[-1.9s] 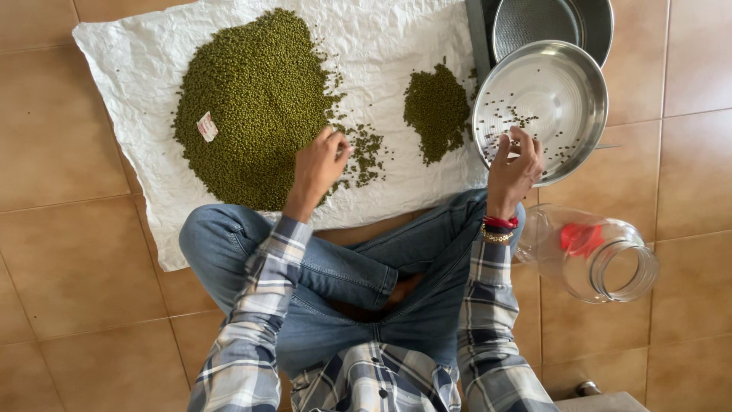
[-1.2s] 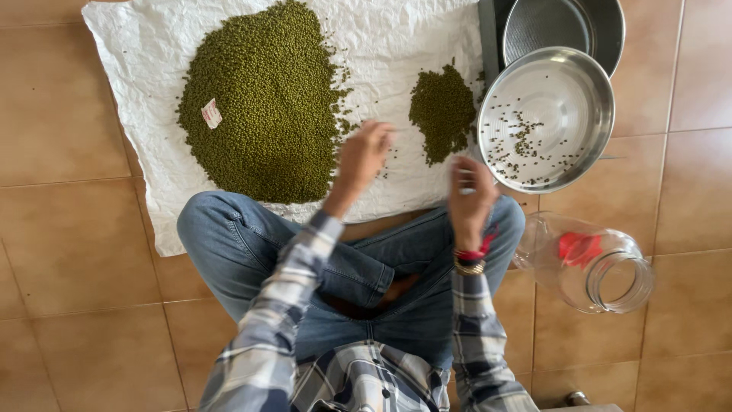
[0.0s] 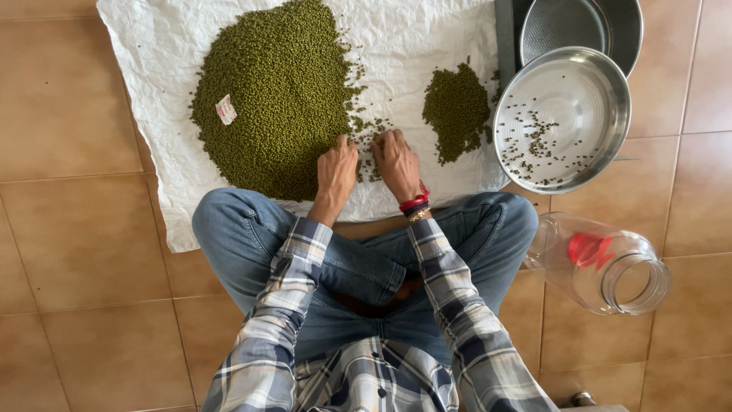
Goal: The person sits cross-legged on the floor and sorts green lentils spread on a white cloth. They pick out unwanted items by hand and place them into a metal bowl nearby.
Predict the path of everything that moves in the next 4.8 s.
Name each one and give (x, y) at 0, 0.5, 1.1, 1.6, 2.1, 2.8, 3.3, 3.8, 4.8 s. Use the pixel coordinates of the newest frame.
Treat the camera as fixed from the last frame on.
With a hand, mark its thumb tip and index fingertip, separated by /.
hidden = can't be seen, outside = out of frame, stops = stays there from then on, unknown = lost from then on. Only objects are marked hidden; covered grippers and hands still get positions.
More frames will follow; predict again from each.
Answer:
left hand: (344, 160)/(345, 149) (369, 148)/(358, 150) (524, 141)/(521, 130) (343, 139)/(339, 132) (332, 106)/(329, 102) (320, 88)/(319, 88) (323, 86)/(322, 86) stops
right hand: (374, 143)/(383, 143) (407, 147)/(415, 143) (560, 144)/(564, 139) (376, 180)/(387, 150) (377, 161)/(385, 138) (372, 136)/(375, 135) (471, 131)/(476, 123) (373, 169)/(377, 146) (350, 190)/(359, 154)

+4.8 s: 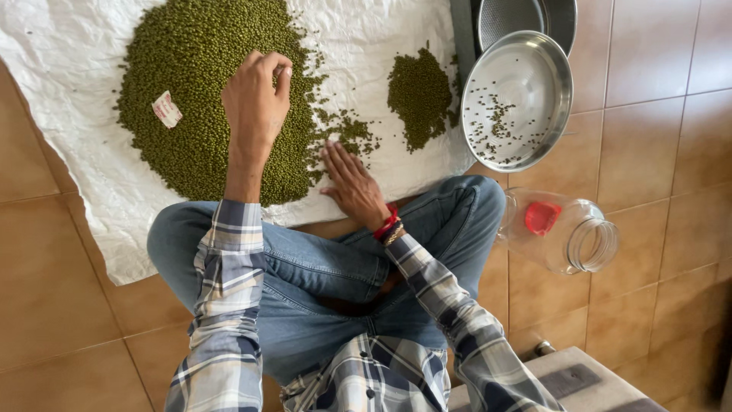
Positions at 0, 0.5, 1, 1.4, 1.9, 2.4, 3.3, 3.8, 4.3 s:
shallow steel bowl: (517, 101) (517, 101) (517, 101) (517, 101) (517, 101) (517, 101) (517, 101) (504, 86) (396, 22)
left hand: (285, 69)/(282, 69) (289, 73)/(286, 72) (295, 78)/(293, 76) (301, 81)/(296, 80) (303, 83)/(298, 84) (311, 88)/(306, 86) (316, 88)/(311, 87) (314, 87)/(310, 84) (291, 64)/(284, 63)
right hand: (322, 187)/(329, 148) (384, 148)/(387, 147) (386, 147)/(390, 149) (376, 147)/(381, 146) (476, 122)/(479, 131) (376, 150)/(378, 143) (478, 141)/(463, 131) (476, 138)/(467, 130) (404, 104)/(402, 93)

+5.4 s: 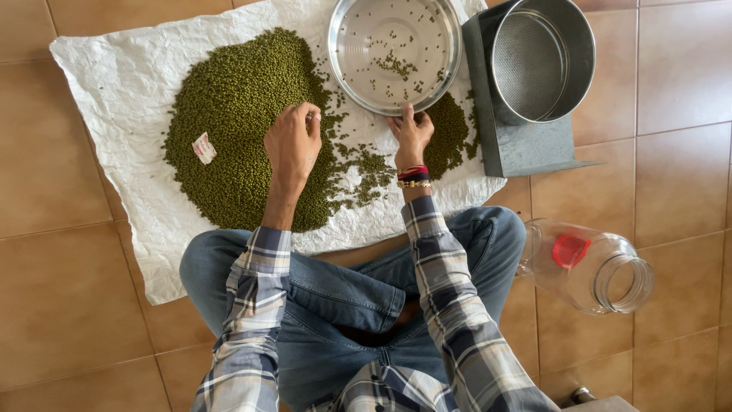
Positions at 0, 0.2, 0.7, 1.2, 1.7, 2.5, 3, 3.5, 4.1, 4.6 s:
left hand: (315, 116)/(312, 116) (316, 117)/(313, 118) (316, 120)/(314, 119) (315, 119)/(312, 118) (311, 119)/(309, 118) (293, 112)/(295, 110) (301, 111)/(300, 108) (326, 118)/(325, 115) stops
right hand: (409, 104)/(408, 106) (410, 108)/(409, 111) (410, 113)/(408, 114) (375, 135)/(376, 132) (361, 119)/(362, 100) (302, 108)/(313, 76) (333, 160)/(331, 146) (377, 173)/(378, 159) (367, 182)/(379, 158) (356, 169)/(356, 167)

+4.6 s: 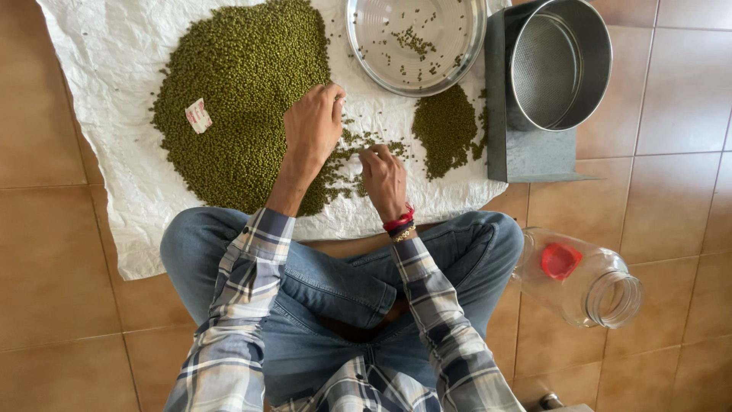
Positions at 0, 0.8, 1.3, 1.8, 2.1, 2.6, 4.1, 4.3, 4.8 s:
right hand: (364, 156)/(364, 153) (376, 121)/(381, 119) (376, 142)/(383, 127) (370, 166)/(391, 137) (359, 177)/(379, 146) (362, 177)/(372, 158) (348, 165)/(354, 165) (345, 164)/(351, 165) (345, 160)/(352, 160)

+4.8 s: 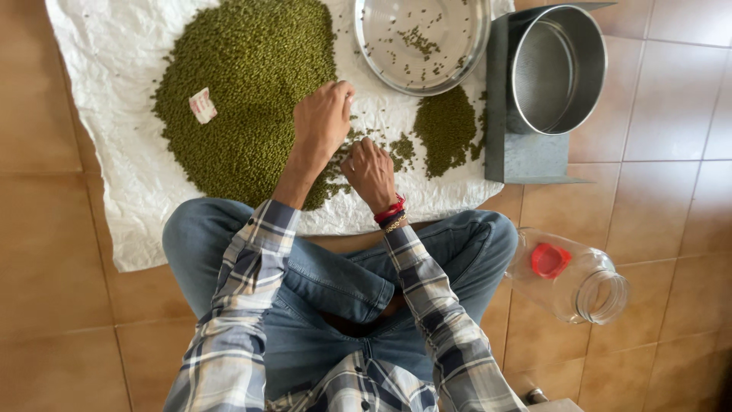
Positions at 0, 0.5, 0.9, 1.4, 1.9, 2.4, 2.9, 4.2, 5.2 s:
right hand: (350, 153)/(357, 153) (444, 58)/(449, 53) (347, 186)/(361, 154) (385, 152)/(406, 125) (349, 158)/(364, 127) (338, 150)/(357, 116) (356, 142)/(382, 110) (359, 158)/(385, 125) (379, 173)/(362, 166)

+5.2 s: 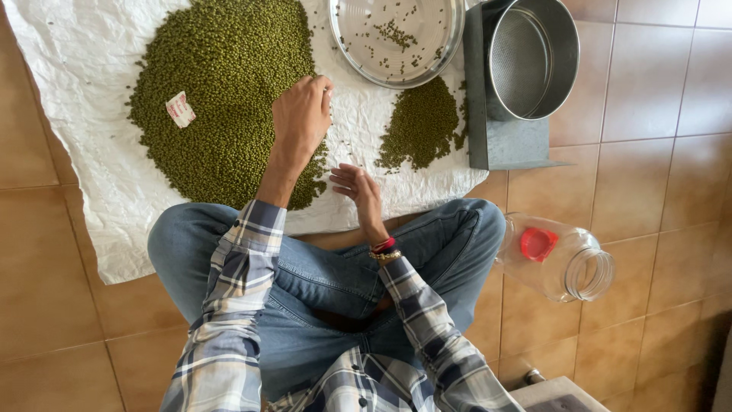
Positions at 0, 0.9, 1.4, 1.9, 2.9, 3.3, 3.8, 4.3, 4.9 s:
left hand: (327, 93)/(325, 90) (328, 93)/(325, 89) (328, 93)/(325, 89) (327, 91)/(324, 90) (327, 91)/(325, 87) (315, 86)/(314, 82) (308, 77)/(308, 75) stops
right hand: (363, 168)/(346, 162) (361, 143)/(365, 139) (337, 175)/(340, 169) (328, 182)/(328, 179) (413, 72)/(412, 58) (336, 175)/(343, 145) (335, 146)/(347, 116) (353, 154)/(329, 125) (367, 162)/(364, 154)

